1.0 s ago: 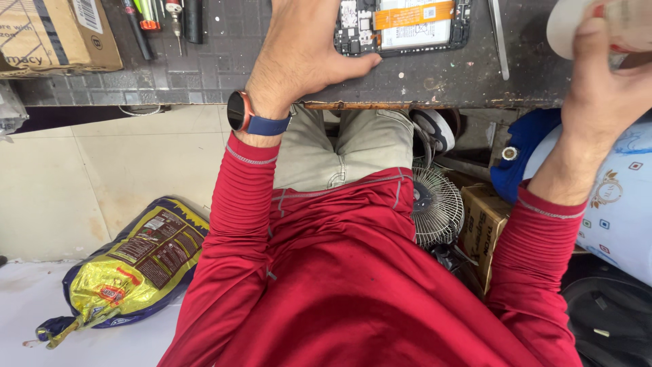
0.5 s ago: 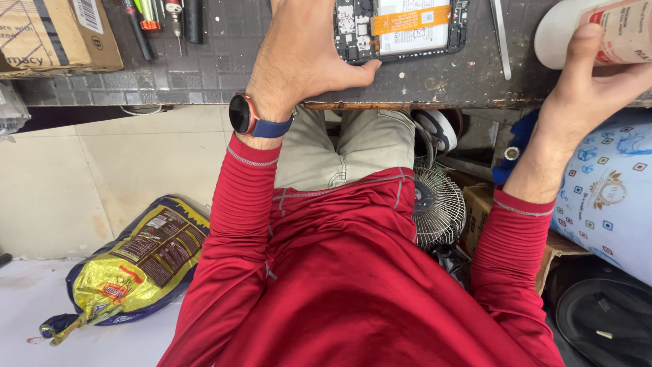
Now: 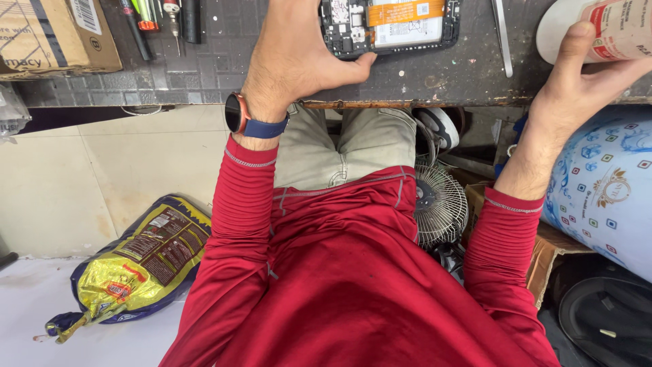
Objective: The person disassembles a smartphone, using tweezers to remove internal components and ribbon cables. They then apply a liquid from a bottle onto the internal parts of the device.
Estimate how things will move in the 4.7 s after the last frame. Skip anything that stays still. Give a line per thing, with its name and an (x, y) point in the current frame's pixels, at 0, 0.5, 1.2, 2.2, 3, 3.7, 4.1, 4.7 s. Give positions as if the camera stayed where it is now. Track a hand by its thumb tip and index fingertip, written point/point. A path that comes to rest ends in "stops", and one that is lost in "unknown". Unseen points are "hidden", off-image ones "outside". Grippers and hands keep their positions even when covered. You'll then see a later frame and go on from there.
opened black smartphone: (389, 20) (386, 10) (383, 28) (368, 22) (362, 29) (344, 29) (350, 35) (361, 49)
flat metal pry tool: (501, 31) (501, 31) (501, 31) (501, 31) (501, 31) (485, 4) (583, 67) (451, 173)
left hand: (364, 59)/outside (361, 49)/outside (356, 61)/outside (254, 21)/outside (241, 20)/outside (227, 18)/outside (234, 8)/outside (259, 4)/outside
right hand: (581, 22)/outside (523, 102)/(584, 102) (410, 86)/(430, 10) (360, 122)/(403, 50) (382, 141)/(396, 88) (488, 40)/(502, 12) (533, 64)/(548, 56) (423, 155)/(439, 152)

